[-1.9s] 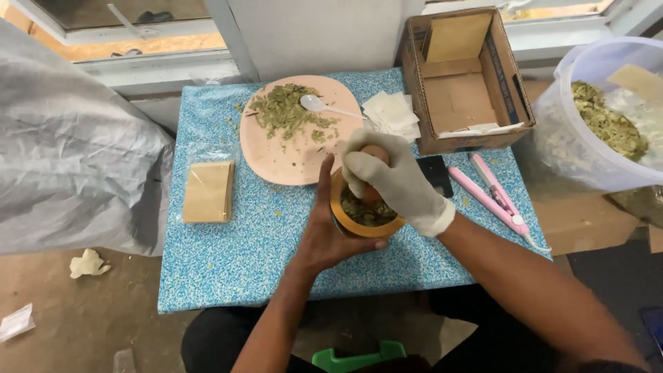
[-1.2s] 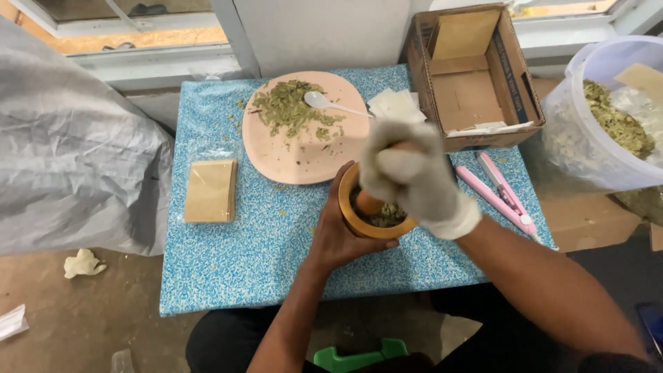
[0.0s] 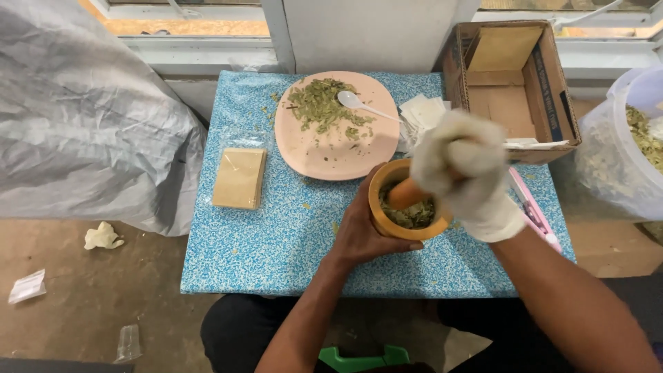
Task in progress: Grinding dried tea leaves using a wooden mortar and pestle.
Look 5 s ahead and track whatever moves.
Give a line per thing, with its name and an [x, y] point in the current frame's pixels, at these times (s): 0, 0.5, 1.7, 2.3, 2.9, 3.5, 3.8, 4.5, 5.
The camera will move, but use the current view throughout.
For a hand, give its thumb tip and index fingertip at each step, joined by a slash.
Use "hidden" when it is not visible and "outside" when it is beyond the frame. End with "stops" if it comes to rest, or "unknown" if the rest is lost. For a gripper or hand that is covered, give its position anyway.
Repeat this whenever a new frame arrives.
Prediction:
wooden pestle: [425, 181] [442, 175] [422, 191] [416, 179] [421, 188] [420, 189] [445, 184] [429, 183] [441, 193]
right hand: [439, 152]/[430, 171] [455, 152]/[452, 162] [408, 168]/[405, 177] [420, 160]/[415, 181] [410, 158]/[406, 172] [418, 163]/[415, 186] [435, 149]/[436, 162] [446, 148]/[435, 173] [439, 157]/[434, 179]

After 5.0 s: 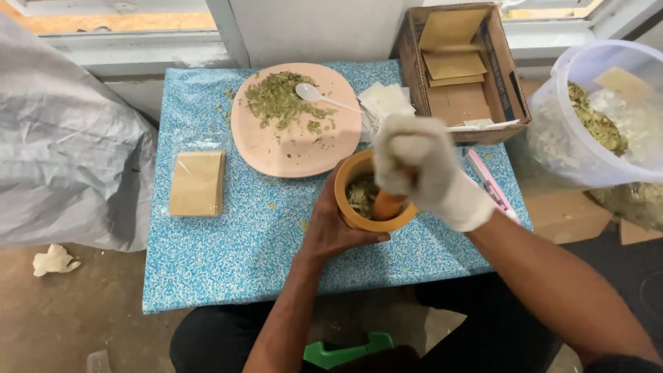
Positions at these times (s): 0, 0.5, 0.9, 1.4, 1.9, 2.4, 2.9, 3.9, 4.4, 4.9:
wooden pestle: [399, 183] [390, 169] [399, 175] [381, 177] [349, 181] [379, 178] [391, 168] [380, 178] [398, 175] [395, 176]
left hand: [391, 238]/[345, 152] [389, 240]/[345, 155] [389, 237]/[346, 154] [387, 233]/[340, 150] [385, 236]/[355, 173] [389, 235]/[343, 149] [391, 235]/[349, 151] stops
right hand: [392, 147]/[391, 170] [399, 152]/[394, 170] [398, 138]/[391, 160] [369, 158]/[369, 179] [321, 170]/[307, 176] [363, 141]/[354, 147] [377, 153]/[377, 159] [364, 161]/[361, 181] [381, 149]/[376, 165] [397, 148]/[389, 176]

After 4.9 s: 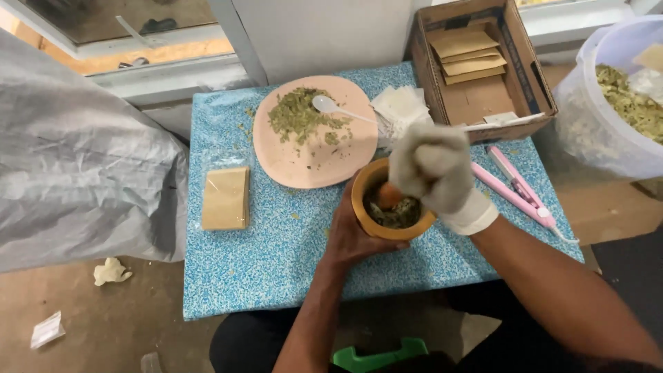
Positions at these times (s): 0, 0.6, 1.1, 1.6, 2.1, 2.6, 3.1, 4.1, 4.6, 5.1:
wooden pestle: [406, 181] [421, 181] [396, 187] [412, 180] [389, 195] [394, 183] [387, 184] [384, 185] [388, 184] [406, 189]
right hand: [406, 153]/[400, 182] [421, 138]/[414, 165] [399, 169]/[393, 186] [411, 137]/[405, 156] [388, 168]/[386, 192] [377, 162]/[380, 181] [382, 166]/[384, 184] [356, 165]/[358, 184] [381, 172]/[385, 196] [406, 146]/[404, 171]

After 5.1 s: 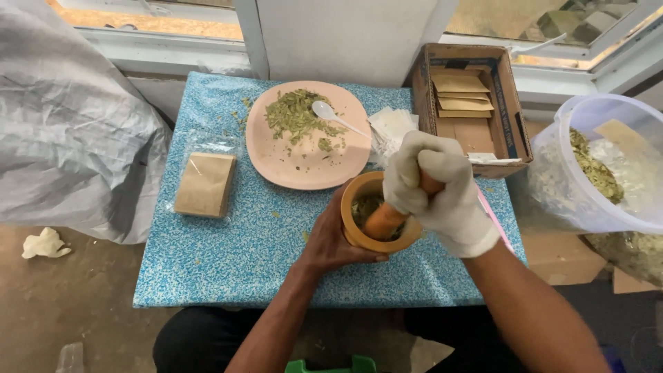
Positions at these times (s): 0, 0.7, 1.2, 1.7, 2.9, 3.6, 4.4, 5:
wooden pestle: [402, 203] [390, 193] [391, 208] [396, 199] [392, 189] [381, 203] [385, 195] [386, 195]
right hand: [410, 162]/[402, 186] [387, 165]/[378, 187] [397, 174]/[390, 204] [397, 157]/[388, 180] [390, 145]/[379, 168] [382, 183]/[378, 205] [373, 182]/[363, 193] [376, 163]/[369, 178]

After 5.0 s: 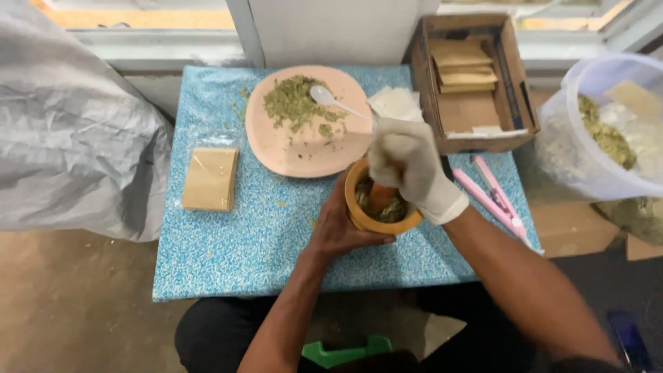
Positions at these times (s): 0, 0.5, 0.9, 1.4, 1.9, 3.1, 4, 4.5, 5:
wooden pestle: [388, 177] [410, 162] [397, 181] [386, 179] [394, 181] [396, 164] [391, 155] stops
right hand: [377, 145]/[370, 161] [460, 116]/[433, 137] [405, 147]/[395, 168] [365, 154]/[358, 164] [396, 157]/[385, 183] [392, 143]/[383, 172] [391, 112]/[395, 85] [461, 131]/[436, 112] [471, 152]/[433, 141]

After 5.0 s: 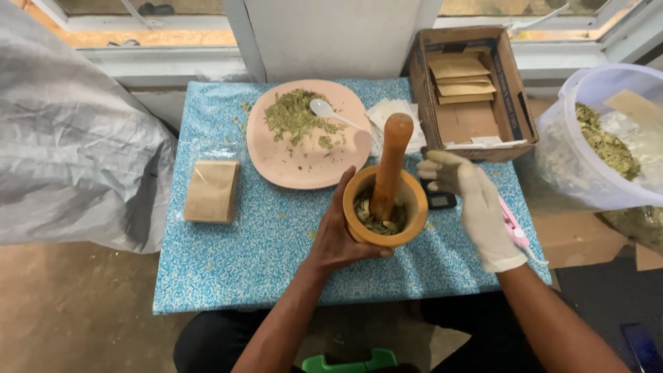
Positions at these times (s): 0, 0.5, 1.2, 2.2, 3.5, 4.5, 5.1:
wooden pestle: [390, 167] [390, 167] [390, 167] [390, 167] [393, 168] [399, 198] [393, 191]
left hand: [396, 255]/[351, 163] [396, 253]/[353, 161] [395, 258]/[355, 164] [395, 255]/[364, 168] [395, 254]/[364, 174] stops
right hand: [467, 165]/[430, 154] [447, 194]/[421, 180] [435, 192]/[398, 189] [433, 190]/[399, 180] [389, 135]/[405, 89] [402, 164]/[406, 189] [386, 153]/[391, 176]

